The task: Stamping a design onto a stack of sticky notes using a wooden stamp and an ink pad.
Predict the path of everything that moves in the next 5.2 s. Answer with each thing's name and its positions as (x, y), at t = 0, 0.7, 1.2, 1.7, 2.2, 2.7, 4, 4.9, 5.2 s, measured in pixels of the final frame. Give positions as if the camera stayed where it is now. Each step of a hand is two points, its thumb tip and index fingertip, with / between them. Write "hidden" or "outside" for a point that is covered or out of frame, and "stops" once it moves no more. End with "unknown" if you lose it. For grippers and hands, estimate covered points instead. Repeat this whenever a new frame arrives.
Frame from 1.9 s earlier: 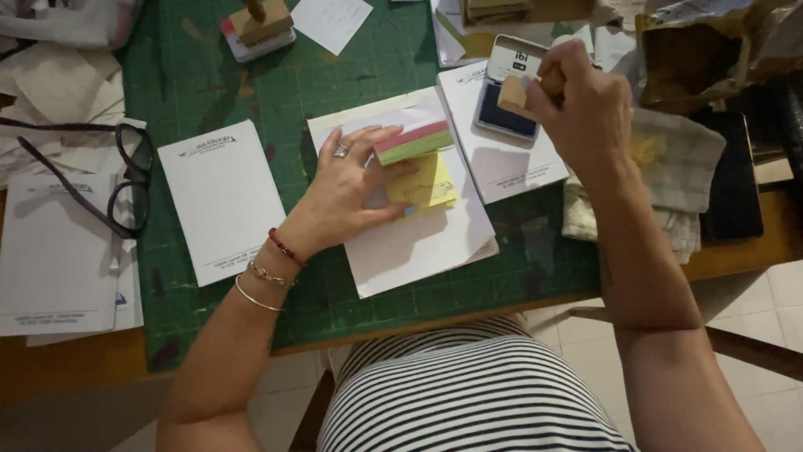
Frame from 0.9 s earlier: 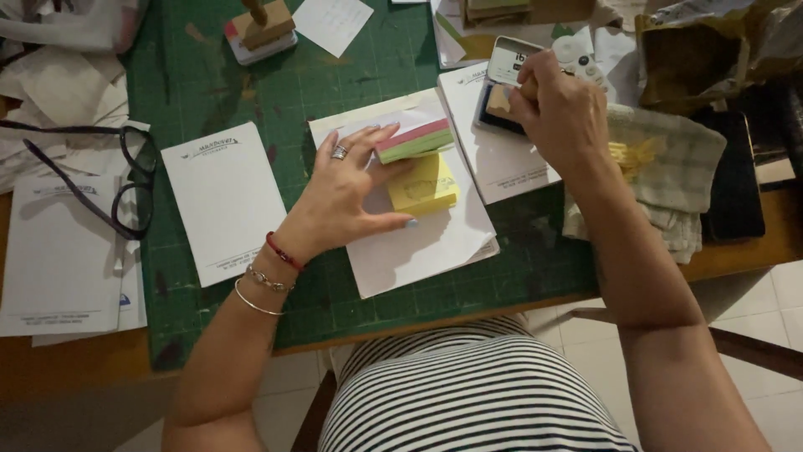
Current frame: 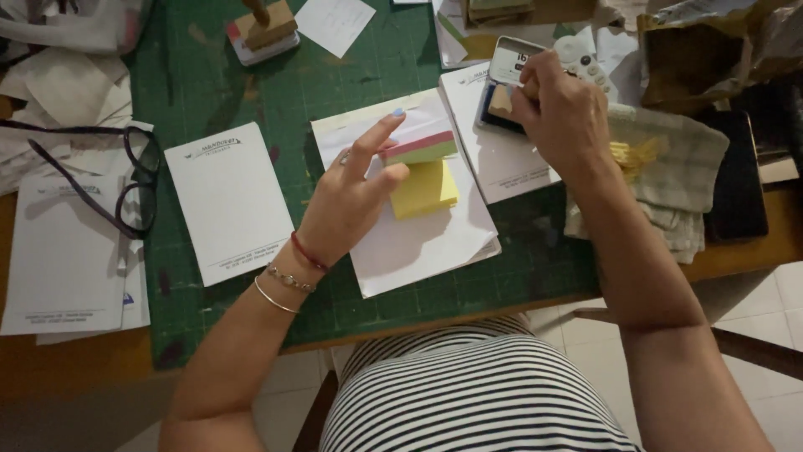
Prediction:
small wooden stamp: (507, 100) (503, 100) (420, 202) (416, 199) (413, 202) (412, 201) (512, 99) (527, 121) (471, 201)
left hand: (392, 167)/(396, 173) (401, 178)/(411, 162) (402, 182)/(414, 170) (403, 184)/(411, 171) (403, 181)/(404, 171) (404, 176)/(405, 170) (409, 212)/(409, 172) (397, 167)/(397, 174) (411, 185)/(420, 171)
right hand: (515, 88)/(531, 75) (515, 88)/(530, 77) (421, 203)/(430, 189) (422, 196)/(426, 182) (417, 193)/(427, 184) (419, 199)/(427, 183) (527, 83)/(540, 76) (557, 97)/(570, 103) (473, 190)/(481, 179)

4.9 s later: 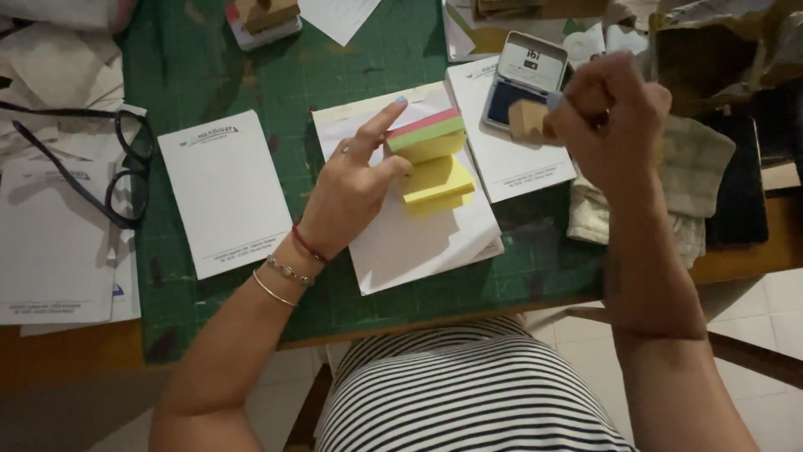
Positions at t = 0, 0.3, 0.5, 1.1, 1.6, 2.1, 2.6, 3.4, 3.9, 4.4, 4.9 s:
small wooden stamp: (537, 119) (477, 200) (439, 204) (424, 207) (438, 192) (523, 93) stops
left hand: (401, 162)/(401, 170) (414, 181)/(424, 167) (411, 184)/(425, 170) (412, 181)/(423, 171) (407, 184)/(426, 166) (397, 165)/(422, 147) (396, 162)/(415, 155) (393, 164)/(411, 157) (416, 207)/(422, 146) (409, 204)/(418, 146) (400, 179)/(397, 179)
right hand: (569, 96)/(582, 102) (480, 190)/(489, 178) (445, 192)/(455, 185) (428, 197)/(440, 193) (431, 190)/(454, 173) (531, 70)/(554, 74) (528, 69)/(544, 69) (524, 67)/(547, 72) (525, 68)/(544, 72) (532, 68)/(550, 70) (531, 69)/(549, 68)

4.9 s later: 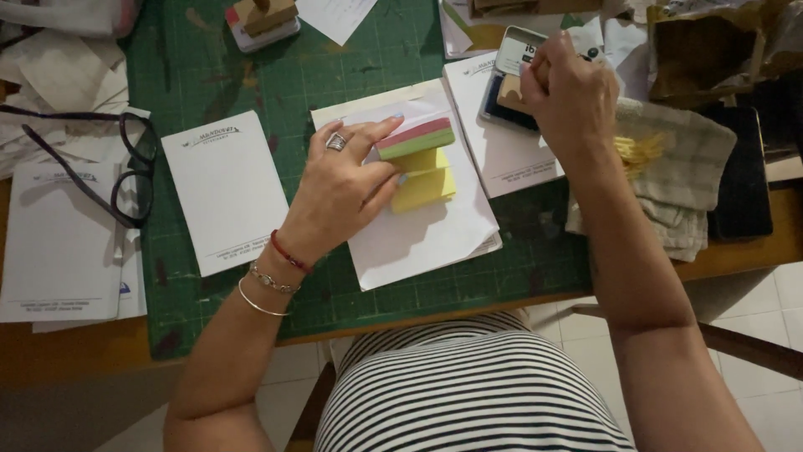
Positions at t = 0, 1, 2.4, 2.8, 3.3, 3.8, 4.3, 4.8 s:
small wooden stamp: (514, 92) (513, 91) (409, 196) (473, 177) (524, 92) (512, 94) stops
left hand: (397, 176)/(394, 177) (387, 153)/(397, 161) (408, 168)/(410, 164) (406, 171)/(413, 166) (411, 211)/(402, 167) (410, 214)/(403, 172) (406, 194)/(403, 176) (405, 180)/(405, 174)
right hand: (527, 65)/(545, 64) (525, 66)/(543, 64) (412, 184)/(426, 181) (482, 153)/(489, 156) (538, 60)/(554, 68) (523, 66)/(540, 71) stops

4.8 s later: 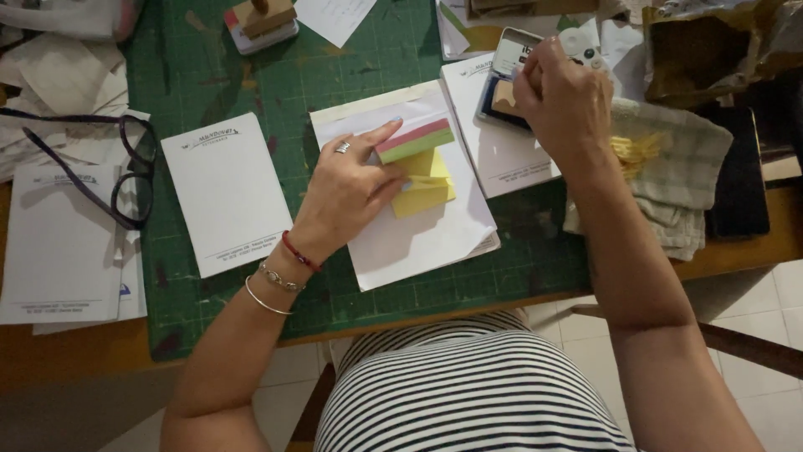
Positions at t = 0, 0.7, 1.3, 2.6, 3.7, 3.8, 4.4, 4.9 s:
small wooden stamp: (509, 95) (515, 98) (530, 96) (508, 89) (414, 191) (413, 190) (524, 82) (513, 92)
multicolored sticky note stack: (418, 163) (416, 156) (425, 157) (418, 155) (412, 142) (412, 140) (416, 147) (415, 149)
left hand: (403, 180)/(403, 175) (402, 184)/(396, 165) (412, 177)/(417, 148) (395, 169)/(404, 162) (403, 166)/(407, 163) (403, 169)/(405, 161) (386, 166)/(401, 150) (408, 200)/(398, 148)
right hand: (521, 69)/(535, 73) (502, 92)/(543, 61) (433, 155)/(443, 146) (524, 76)/(537, 68) (419, 189)/(435, 178) (420, 189)/(434, 178) (532, 69)/(549, 59) (533, 76)/(537, 72)

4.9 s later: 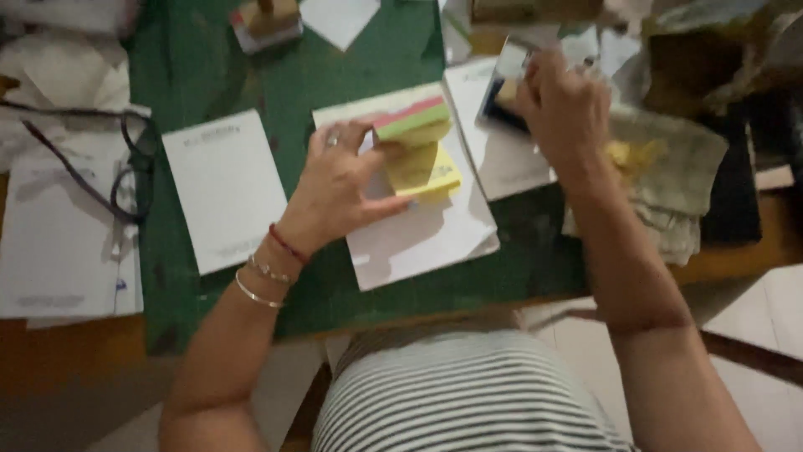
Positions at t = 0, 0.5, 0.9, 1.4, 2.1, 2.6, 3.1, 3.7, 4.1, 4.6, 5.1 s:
small wooden stamp: (513, 94) (513, 91) (487, 161) (425, 194) (418, 197) (504, 143) (518, 92) (513, 97) stops
left hand: (409, 200)/(400, 148) (400, 182)/(397, 154) (395, 161)/(396, 154) (392, 154)/(396, 141) (399, 162)/(400, 145) (392, 146)/(397, 138) (396, 152)/(397, 155) (387, 171)/(397, 157) (402, 194)/(394, 165) (398, 192)/(392, 173) (393, 182)/(397, 170)
right hand: (533, 79)/(538, 75) (525, 76)/(537, 73) (502, 138)/(506, 140) (428, 191)/(446, 185) (420, 197)/(438, 187) (521, 118)/(531, 125) (528, 77)/(546, 72) (524, 84)/(541, 76) stops

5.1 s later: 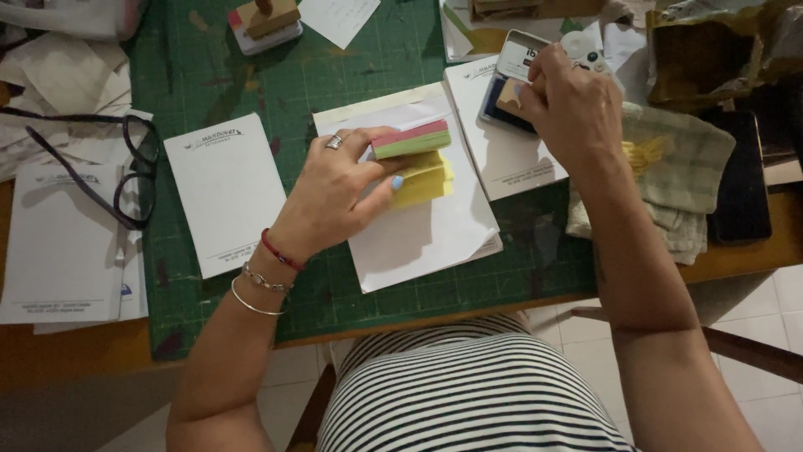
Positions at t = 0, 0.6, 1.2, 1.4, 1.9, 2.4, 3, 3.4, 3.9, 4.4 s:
small wooden stamp: (513, 95) (513, 96) (508, 96) (507, 96) (510, 93) (510, 93) (487, 151) (406, 201) stops
multicolored sticky note stack: (415, 159) (420, 156) (420, 149) (420, 149) (418, 149) (419, 160) (415, 156) (414, 145) stops
left hand: (394, 184)/(399, 171) (389, 175)/(394, 162) (393, 159)/(392, 159) (396, 157)/(395, 152) (405, 165)/(398, 167) (404, 155)/(409, 154) (403, 153)/(401, 120) (408, 161)/(412, 151) (414, 159)/(404, 113) (411, 166)/(412, 165)
right hand: (525, 85)/(540, 75) (523, 86)/(539, 75) (521, 87)/(532, 78) (520, 82)/(533, 78) (520, 85)/(535, 75) (522, 79)/(540, 72) (504, 127)/(508, 126) (412, 191)/(439, 186) (410, 187)/(425, 180) (409, 193)/(414, 181)

